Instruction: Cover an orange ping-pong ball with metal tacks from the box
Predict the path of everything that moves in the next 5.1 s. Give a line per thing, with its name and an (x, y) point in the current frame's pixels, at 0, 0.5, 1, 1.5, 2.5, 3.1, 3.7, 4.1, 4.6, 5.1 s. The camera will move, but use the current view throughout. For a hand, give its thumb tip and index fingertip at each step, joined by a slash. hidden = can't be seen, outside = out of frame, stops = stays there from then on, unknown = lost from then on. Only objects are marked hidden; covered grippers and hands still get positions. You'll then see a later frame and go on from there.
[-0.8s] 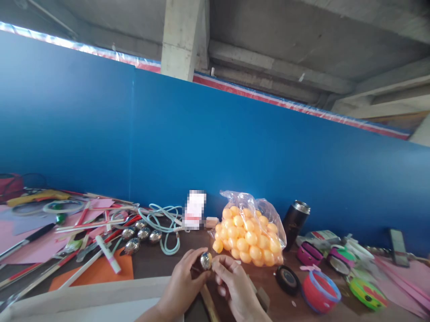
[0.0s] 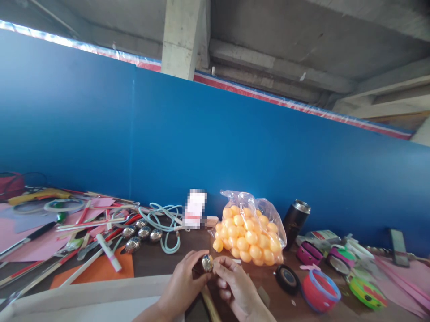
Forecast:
left hand: (205, 274)/(211, 252) (206, 274)/(211, 253) (205, 275)/(210, 255) (206, 274)/(210, 255) (208, 274)/(210, 258) (207, 274)/(211, 260) (210, 274)/(212, 261) (210, 274)/(210, 258) (212, 273)/(210, 253) (210, 275)/(209, 254)

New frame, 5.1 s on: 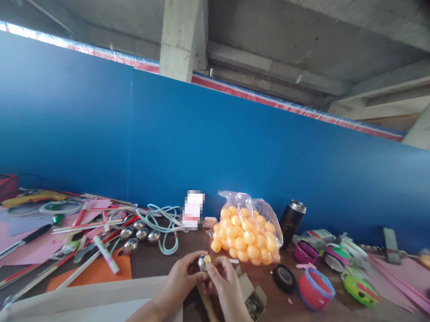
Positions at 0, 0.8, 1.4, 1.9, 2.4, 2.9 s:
tack-covered ping-pong ball: (204, 262) (199, 253) (196, 250) (200, 256) (204, 262) (205, 263)
left hand: (208, 275)/(207, 254) (198, 252)/(203, 249) (193, 245)/(200, 249) (201, 259)/(203, 246) (209, 277)/(209, 254) (210, 276)/(209, 254)
right hand: (209, 262)/(212, 268) (216, 257)/(214, 270) (210, 261)/(209, 272) (212, 260)/(209, 271) (209, 260)/(206, 269) (209, 261)/(206, 277)

